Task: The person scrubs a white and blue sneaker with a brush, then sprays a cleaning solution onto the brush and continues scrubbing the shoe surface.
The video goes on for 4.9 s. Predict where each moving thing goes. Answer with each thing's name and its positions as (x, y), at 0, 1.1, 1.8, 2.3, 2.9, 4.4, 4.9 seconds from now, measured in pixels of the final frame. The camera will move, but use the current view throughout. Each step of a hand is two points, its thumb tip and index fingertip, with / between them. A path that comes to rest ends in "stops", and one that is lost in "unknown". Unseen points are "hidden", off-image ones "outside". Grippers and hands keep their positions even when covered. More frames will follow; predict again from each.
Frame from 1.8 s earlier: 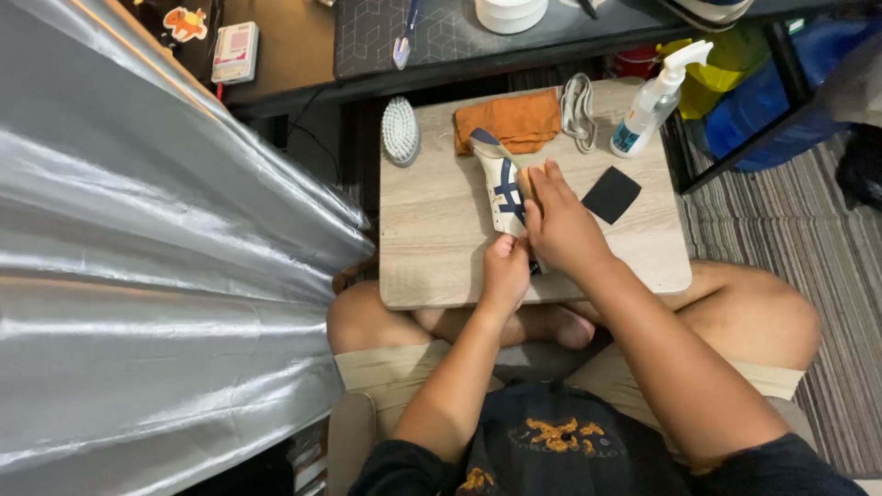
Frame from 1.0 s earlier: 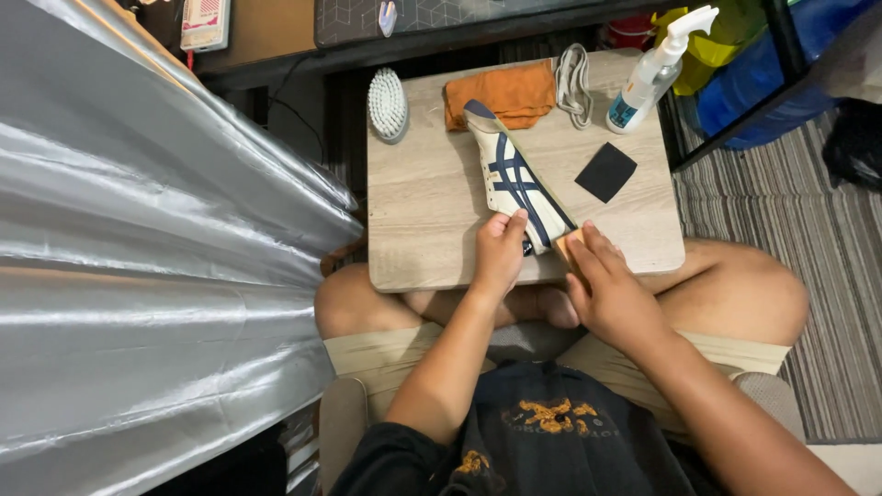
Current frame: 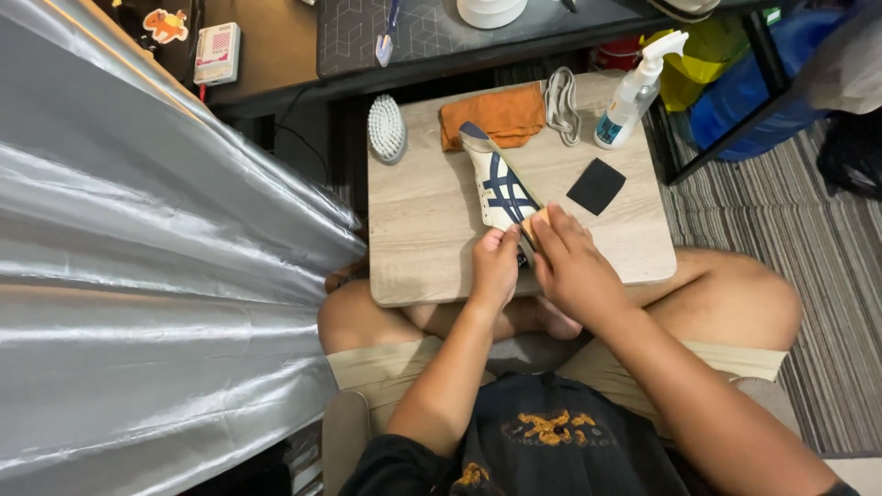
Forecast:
wooden scrub brush: (537, 227) (511, 193) (561, 254) (514, 186) (554, 252) (560, 258) (523, 209)
right hand: (533, 257)/(533, 218) (512, 212)/(513, 176) (557, 283)/(556, 244) (511, 206)/(517, 169) (550, 279)/(549, 240) (559, 284)/(551, 249) (520, 229)/(520, 194)

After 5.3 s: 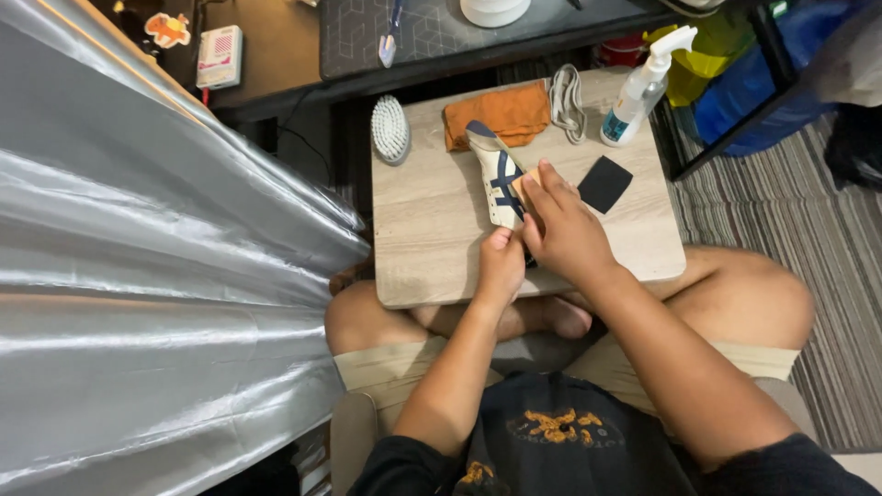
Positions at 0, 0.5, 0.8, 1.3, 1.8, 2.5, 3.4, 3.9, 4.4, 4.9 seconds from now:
wooden scrub brush: (526, 190) (568, 257) (551, 240) (526, 173) (561, 258) (533, 175) (554, 240) (534, 174) (560, 257) (533, 212)
right hand: (524, 216)/(524, 176) (565, 283)/(564, 246) (549, 261)/(550, 227) (521, 195)/(528, 160) (559, 285)/(558, 249) (531, 195)/(536, 158) (551, 264)/(552, 228) (536, 192)/(543, 157) (558, 283)/(556, 247) (531, 232)/(538, 197)

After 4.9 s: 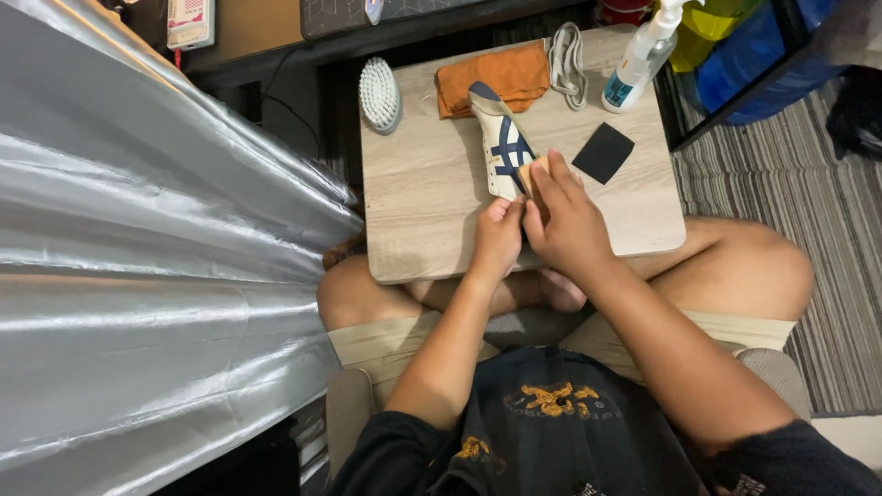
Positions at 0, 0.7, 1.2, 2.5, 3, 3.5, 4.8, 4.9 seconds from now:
wooden scrub brush: (531, 180) (548, 216) (551, 214) (556, 225) (529, 149) (547, 209) (547, 209) (556, 225)
right hand: (528, 202)/(535, 164) (548, 240)/(549, 201) (548, 236)/(555, 199) (552, 251)/(555, 213) (530, 165)/(535, 132) (545, 235)/(544, 198) (545, 234)/(546, 196) (554, 248)/(556, 212)

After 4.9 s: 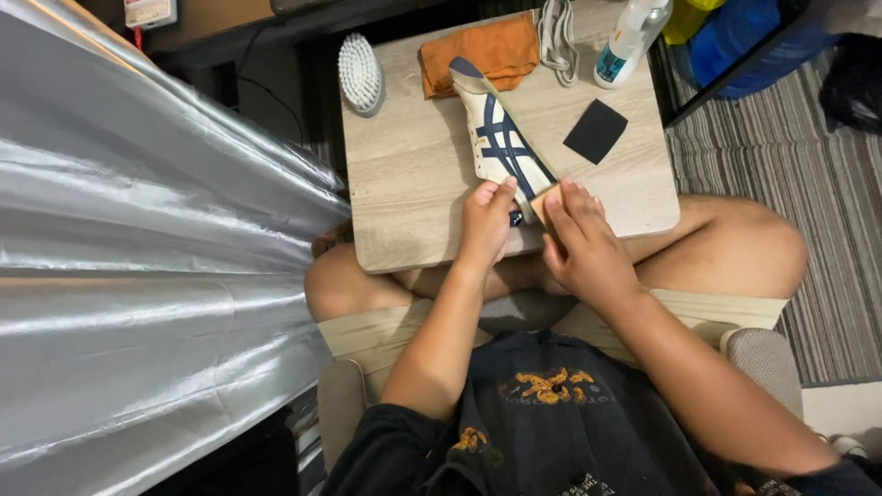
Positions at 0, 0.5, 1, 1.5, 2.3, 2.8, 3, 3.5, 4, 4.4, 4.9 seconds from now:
wooden scrub brush: (547, 209) (531, 184) (523, 147) (551, 217) (512, 143) (527, 184) (551, 211) (532, 185) (519, 141) (539, 198) (528, 181)
right hand: (545, 233)/(546, 195) (527, 206)/(532, 168) (521, 172)/(528, 131) (549, 243)/(551, 205) (511, 167)/(518, 127) (526, 210)/(527, 171) (550, 235)/(551, 199) (530, 205)/(534, 170) (517, 162)/(526, 125) (540, 225)/(542, 185) (526, 205)/(532, 167)

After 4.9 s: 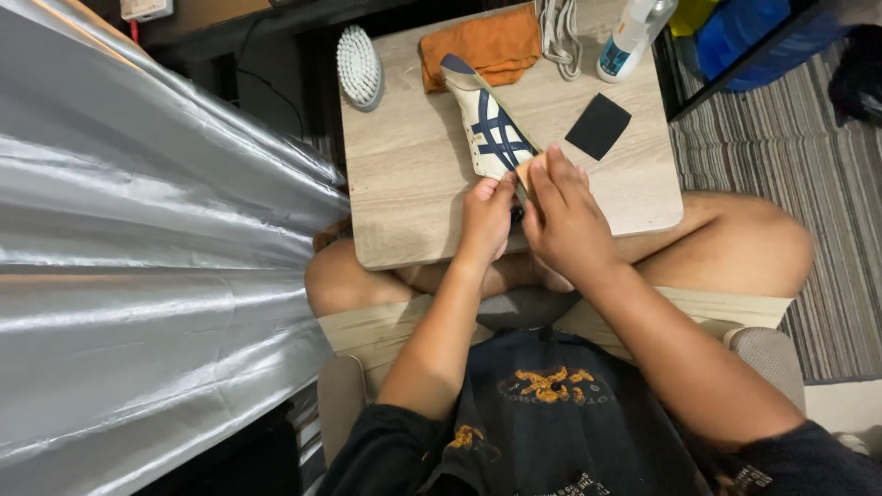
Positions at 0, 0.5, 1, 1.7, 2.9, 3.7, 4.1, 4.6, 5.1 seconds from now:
wooden scrub brush: (529, 176) (519, 136) (556, 215) (533, 134) (518, 160) (546, 204) (538, 190) (530, 116) (542, 201)
right hand: (527, 200)/(533, 161) (517, 159)/(529, 117) (553, 242)/(558, 202) (533, 151)/(541, 117) (512, 184)/(522, 143) (544, 229)/(547, 192) (537, 214)/(544, 175) (534, 130)/(540, 96) (540, 227)/(545, 187)

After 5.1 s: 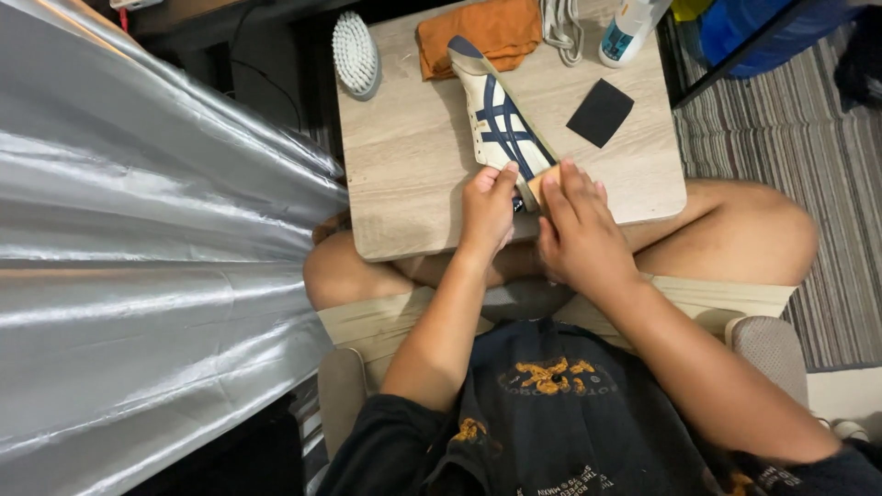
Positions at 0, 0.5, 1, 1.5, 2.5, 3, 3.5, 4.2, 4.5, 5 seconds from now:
white and blue sneaker: (502, 124) (498, 123) (492, 126) (505, 125) (495, 122) (503, 126) (481, 131) stops
wooden scrub brush: (543, 190) (531, 153) (519, 125) (560, 207) (524, 126) (578, 214) (600, 175) (583, 169) stops
left hand: (514, 163)/(519, 176) (513, 160)/(520, 171) (512, 160)/(519, 177) (517, 157)/(520, 175) (514, 162)/(523, 162) (512, 160)/(516, 170) (473, 163)/(475, 156) stops
right hand: (541, 216)/(546, 176) (527, 179)/(538, 140) (516, 150)/(525, 107) (555, 232)/(563, 192) (528, 160)/(529, 112) (581, 233)/(590, 190) (626, 155)/(589, 149) (597, 150)/(596, 172) (606, 157)/(613, 159) outside

